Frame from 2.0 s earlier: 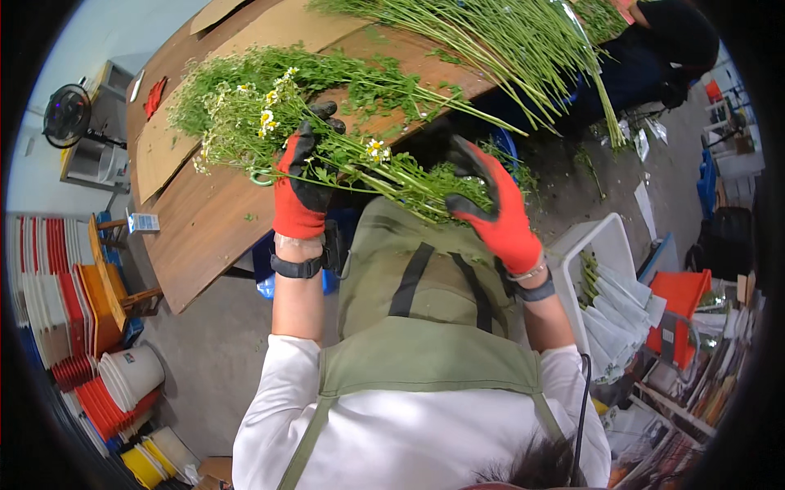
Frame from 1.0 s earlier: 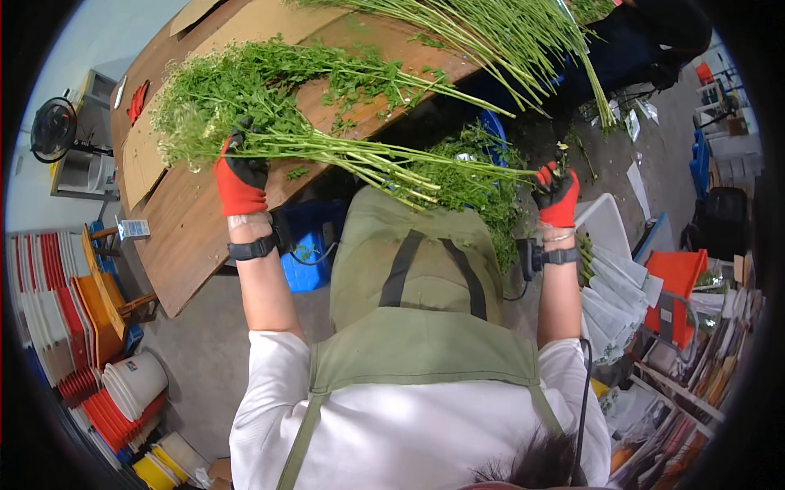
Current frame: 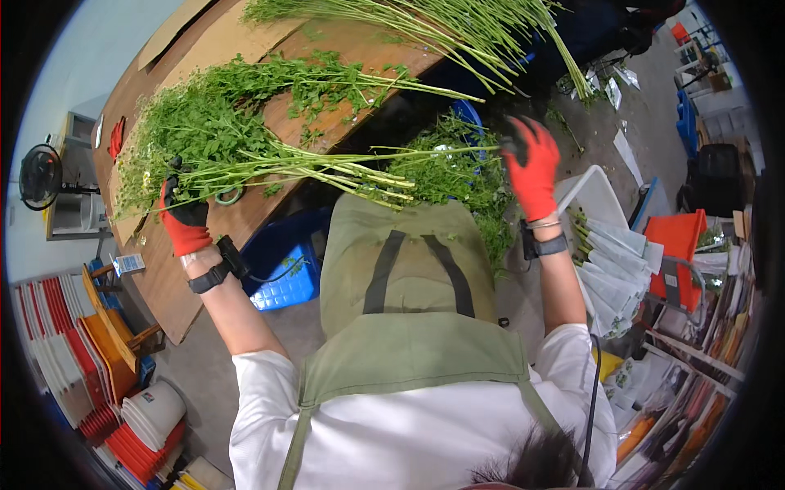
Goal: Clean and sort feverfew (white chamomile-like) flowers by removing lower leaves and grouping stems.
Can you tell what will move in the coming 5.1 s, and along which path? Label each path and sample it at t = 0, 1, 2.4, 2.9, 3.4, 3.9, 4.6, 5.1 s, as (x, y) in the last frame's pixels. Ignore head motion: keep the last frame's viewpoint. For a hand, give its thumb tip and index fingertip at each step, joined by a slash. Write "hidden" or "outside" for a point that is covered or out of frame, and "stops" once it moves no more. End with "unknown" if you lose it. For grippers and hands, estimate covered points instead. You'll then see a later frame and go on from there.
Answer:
feverfew bunch with white flowers: (282, 165) (266, 191) (242, 188) (328, 30) (363, 0) hidden hidden hidden
leafy feverfew stem: hidden hidden hidden hidden (291, 74) (286, 41) (309, 89) (355, 140)
left hand: (184, 177)/(182, 158) (171, 201)/(167, 183) (153, 205)/(155, 189) (191, 136)/(199, 114) (269, 174)/(280, 162) (301, 174)/(311, 159) (265, 61)/(300, 53) (333, 142)/(337, 118)
right hand: (507, 153)/(516, 121) (492, 148)/(489, 150) (527, 154)/(555, 131) (462, 111)/(460, 87) (402, 86)/(390, 68) (405, 101)/(407, 84) (445, 173)/(447, 147) (417, 182)/(404, 158)

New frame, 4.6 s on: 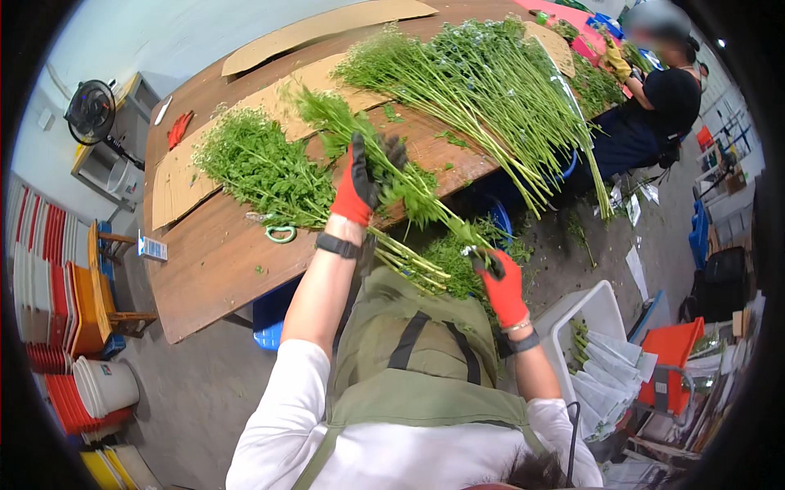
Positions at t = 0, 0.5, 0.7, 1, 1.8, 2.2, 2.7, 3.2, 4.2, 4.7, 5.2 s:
leafy feverfew stem: (392, 175) (423, 230) (419, 241) (416, 252) (401, 255) (391, 246) (409, 246) (385, 244) (389, 241) (442, 273) (444, 265)
left hand: (361, 136)/(387, 138) (404, 227)/(408, 206) (390, 210)/(399, 193) (398, 237)/(401, 207) (373, 208)/(379, 204) (365, 197)/(371, 193) (397, 219)/(397, 205) (343, 202)/(362, 205) (366, 206)/(379, 218) (445, 266)/(446, 245) (448, 271)/(445, 234)
right hand: (480, 271)/(487, 250) (462, 275)/(455, 253) (465, 289)/(458, 269) (447, 276)/(453, 241) (459, 288)/(462, 265) (415, 278)/(421, 251) (422, 280)/(426, 248) (464, 262)/(475, 245) (475, 262)/(485, 238) (441, 283)/(445, 259) (445, 280)/(449, 255)

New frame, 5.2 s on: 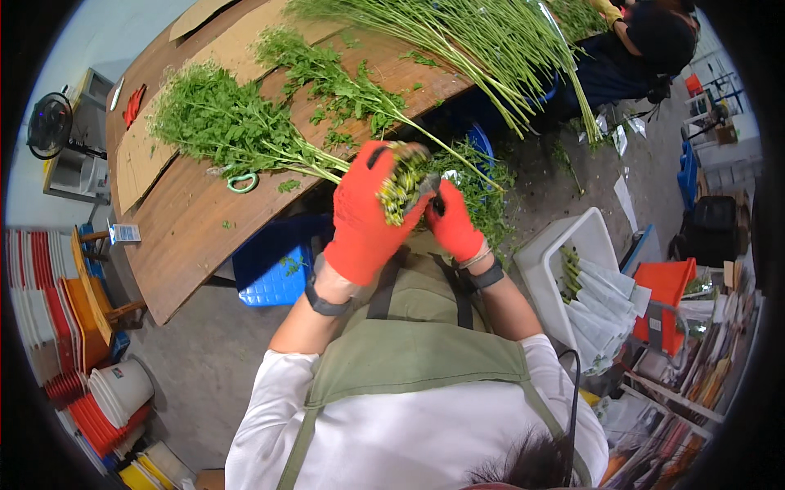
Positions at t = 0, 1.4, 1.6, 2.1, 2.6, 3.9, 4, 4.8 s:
leafy feverfew stem: (415, 190) (285, 139) (297, 142) (413, 25) hidden hidden hidden hidden
branching feverfew stalk with white flowers: (362, 96) (362, 96) (362, 96) (362, 96) (346, 83) (375, 174) (376, 174) (362, 166)
left hand: (418, 195)/(410, 151) (155, 113)/(168, 96) (158, 121)/(169, 102) (281, 158)/(297, 144) (303, 167)/(312, 156) (358, 154)/(362, 137) (358, 155)/(362, 139) (339, 154)/(349, 124)
right hand: (420, 208)/(423, 179) (416, 193)/(423, 141) (432, 212)/(427, 176) (472, 64)/(484, 44) (420, 146)/(423, 135) (403, 202)/(401, 176) (408, 204)/(405, 180) (406, 188)/(415, 142)

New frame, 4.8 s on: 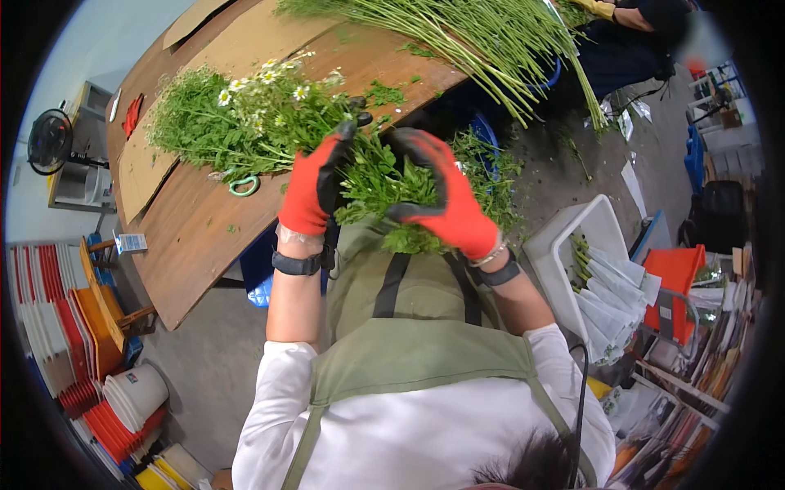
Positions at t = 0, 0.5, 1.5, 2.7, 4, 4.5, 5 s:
branching feverfew stalk with white flowers: (362, 165) (321, 173) (376, 119) (380, 157) (363, 169) (362, 169) (326, 163)
left hand: (336, 156)/(343, 125) (273, 116)/(297, 119) (273, 124)/(262, 103) (371, 143)/(380, 110) (346, 133)/(352, 109) (338, 119)/(354, 120) (266, 108)/(283, 103)
right hand: (406, 188)/(412, 141) (447, 240)/(437, 213) (447, 189)/(443, 163) (403, 183)/(415, 138) (434, 204)/(430, 169) (419, 211)/(418, 180) (446, 223)/(446, 188)

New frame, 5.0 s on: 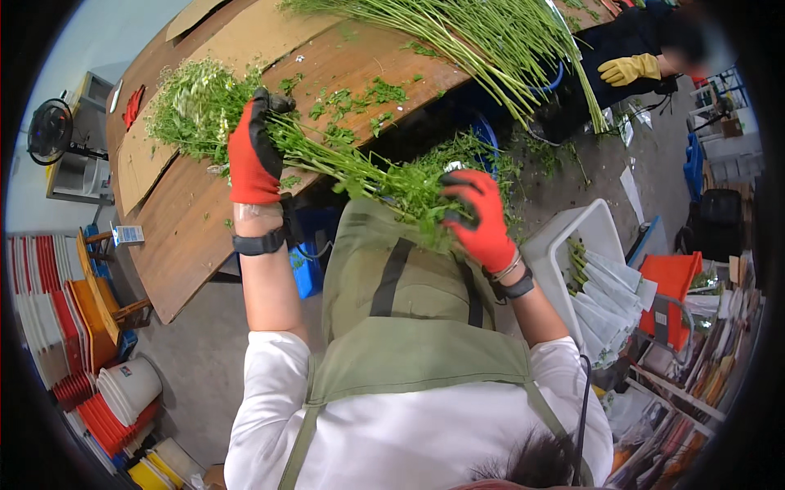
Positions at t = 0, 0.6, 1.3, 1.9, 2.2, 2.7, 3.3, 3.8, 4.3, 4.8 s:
branching feverfew stalk with white flowers: (325, 159) (348, 135) (306, 150) (335, 146) (253, 159) (314, 156) (319, 159) (321, 159) (338, 145) (345, 136)
left hand: (268, 102)/(284, 98) (338, 151)/(334, 130) (233, 120)/(250, 121) (312, 117)/(333, 125) (156, 132)/(180, 118) (253, 106)/(273, 113) (264, 112)/(279, 118) (267, 109)/(286, 120) (275, 110)/(293, 103) (346, 138)/(353, 132)
right hand: (444, 223)/(444, 188) (409, 180)/(400, 158) (533, 197)/(527, 196) (370, 194)/(376, 161) (458, 214)/(461, 194) (393, 202)/(391, 178) (400, 211)/(395, 178) (392, 228)/(385, 190) (430, 205)/(433, 185) (437, 204)/(431, 187)

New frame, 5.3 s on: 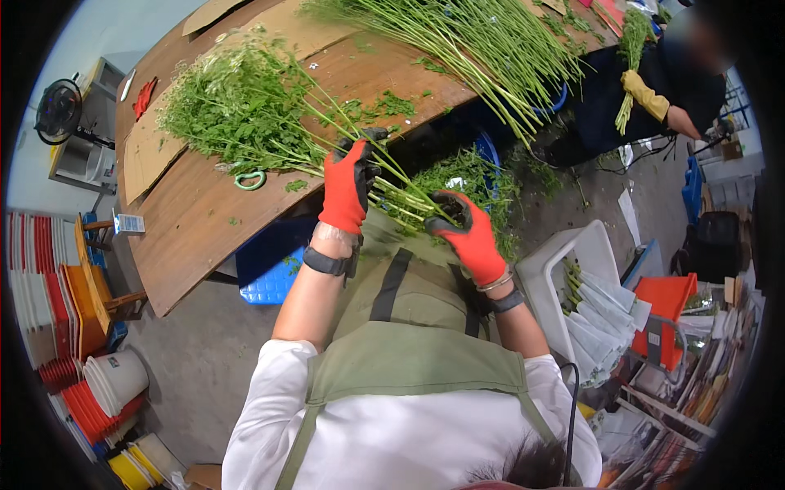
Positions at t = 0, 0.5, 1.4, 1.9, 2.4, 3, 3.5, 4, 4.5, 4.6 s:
branching feverfew stalk with white flowers: (356, 141) (342, 147) (392, 158) (395, 173) (399, 187) (405, 184) (418, 186) (426, 220) (449, 251) (443, 251)
left hand: (367, 142)/(374, 138) (354, 146)/(351, 143) (415, 171)/(423, 158) (430, 197)/(430, 184) (410, 231)/(432, 213) (425, 235)/(437, 217) (439, 230)/(443, 209) (407, 235)/(423, 209) (433, 224)/(447, 210) (437, 227)/(451, 209)
right hand: (440, 220)/(442, 196) (497, 194)/(490, 188) (461, 235)/(450, 220) (440, 174)/(427, 130) (491, 139)/(494, 109) (418, 187)/(414, 157) (484, 160)/(516, 97) (470, 239)/(465, 218) stops

